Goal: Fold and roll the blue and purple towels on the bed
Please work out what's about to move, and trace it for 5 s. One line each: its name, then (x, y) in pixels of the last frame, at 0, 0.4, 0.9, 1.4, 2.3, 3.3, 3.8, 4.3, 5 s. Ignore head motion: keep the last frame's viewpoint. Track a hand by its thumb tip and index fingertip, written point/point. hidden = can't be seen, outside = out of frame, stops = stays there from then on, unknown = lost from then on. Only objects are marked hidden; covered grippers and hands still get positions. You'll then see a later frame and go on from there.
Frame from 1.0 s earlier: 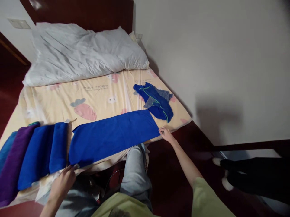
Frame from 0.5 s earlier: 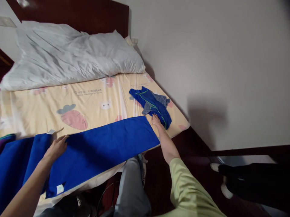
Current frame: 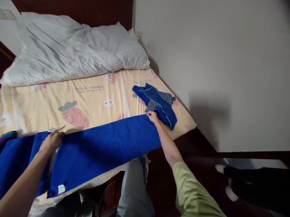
plain blue towel: (107, 149) (107, 146) (109, 144) (110, 148) (110, 148) (110, 148) (110, 148) (114, 146) (118, 145)
right hand: (148, 114)/(145, 114) (146, 113)/(144, 111) (140, 118)/(142, 113) (146, 116)/(147, 111) (156, 140)/(157, 132) (128, 168)/(129, 156) (116, 167)/(117, 168) (116, 164)/(119, 168) (120, 167)/(120, 168)

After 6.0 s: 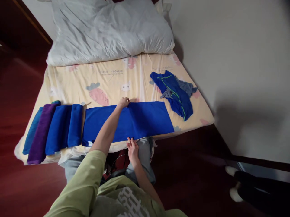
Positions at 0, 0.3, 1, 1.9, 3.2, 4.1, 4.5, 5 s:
plain blue towel: (130, 121) (130, 121) (130, 122) (131, 113) (107, 136) (106, 85) (116, 123) (118, 123)
left hand: (130, 103)/(129, 103) (129, 101)/(130, 101) (130, 103)/(131, 104) (105, 68)/(103, 69) unknown
right hand: (132, 138)/(131, 140) (132, 138)/(130, 139) (133, 137)/(132, 139) (168, 122)/(166, 131) (223, 151)/(233, 123) (143, 84)/(150, 83) (132, 136)/(137, 137) (136, 138)/(139, 139)

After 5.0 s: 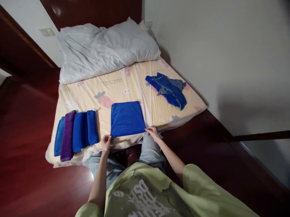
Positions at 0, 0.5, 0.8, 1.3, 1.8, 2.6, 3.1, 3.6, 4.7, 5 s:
plain blue towel: (127, 119) (127, 119) (127, 119) (128, 119) (129, 120) (128, 121) (128, 120) (123, 114) stops
left hand: (111, 134)/(110, 136) (139, 134)/(139, 135) (143, 130)/(142, 130) (144, 132)/(143, 133) (130, 118)/(131, 119) (116, 102)/(116, 103) (117, 103)/(115, 104) (107, 98)/(105, 100) (122, 121)/(121, 116) (120, 131)/(120, 124)

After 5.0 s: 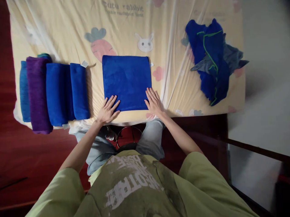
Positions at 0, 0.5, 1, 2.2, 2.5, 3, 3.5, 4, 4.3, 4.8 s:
plain blue towel: (127, 83) (127, 83) (128, 86) (128, 88) (128, 88) (128, 88) (128, 88) (128, 88) (128, 88) (128, 94)
left hand: (120, 111)/(121, 100) (110, 113)/(113, 105) (106, 110)/(109, 106) (107, 108)/(106, 107) (106, 107)/(105, 105) (106, 108)/(107, 105) (107, 108)/(109, 106) (116, 114)/(115, 104) (112, 112)/(113, 103) (106, 107)/(104, 107)
right hand: (145, 101)/(145, 90) (152, 109)/(146, 104) (155, 106)/(151, 103) (154, 103)/(153, 103) (154, 103)/(153, 103) (154, 102)/(153, 100) (153, 104)/(150, 103) (151, 108)/(148, 103) (153, 108)/(148, 99) (154, 105)/(153, 106)

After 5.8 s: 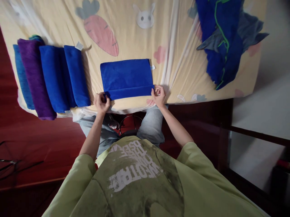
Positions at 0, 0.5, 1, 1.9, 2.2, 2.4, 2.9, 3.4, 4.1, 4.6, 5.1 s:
plain blue towel: (127, 80) (127, 79) (127, 79) (128, 87) (128, 87) (128, 87) (128, 87) (128, 85) (129, 91) (128, 91) (110, 89)
left hand: (108, 96)/(105, 94) (110, 99)/(112, 95) (110, 97)/(108, 91) (105, 95)/(103, 93) (106, 95)/(104, 93) (106, 96)/(105, 95) (112, 100)/(111, 95) (108, 95)/(105, 91) (105, 94)/(102, 91) (111, 100)/(111, 93) (96, 112)/(100, 106)
right hand: (153, 89)/(154, 87) (153, 91)/(148, 89) (153, 92)/(149, 86) (152, 89)/(152, 88) (152, 89)/(153, 87) (152, 89)/(153, 86) (153, 93)/(149, 89) (152, 92)/(150, 86) (151, 88)/(153, 85) (146, 94)/(144, 89) (127, 67)/(121, 69)

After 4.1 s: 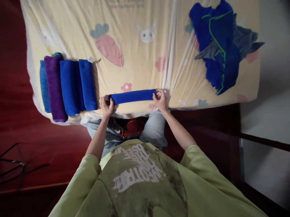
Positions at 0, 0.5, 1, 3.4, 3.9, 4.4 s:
plain blue towel: (132, 96) (132, 96) (116, 95) (85, 87) stops
left hand: (111, 99)/(108, 96) (116, 104)/(116, 98) (103, 115)/(106, 110) (135, 136)/(136, 120) (203, 182)/(202, 149) (151, 175)/(136, 133)
right hand: (153, 94)/(155, 91) (149, 99)/(146, 94) (131, 75)/(126, 77) unknown

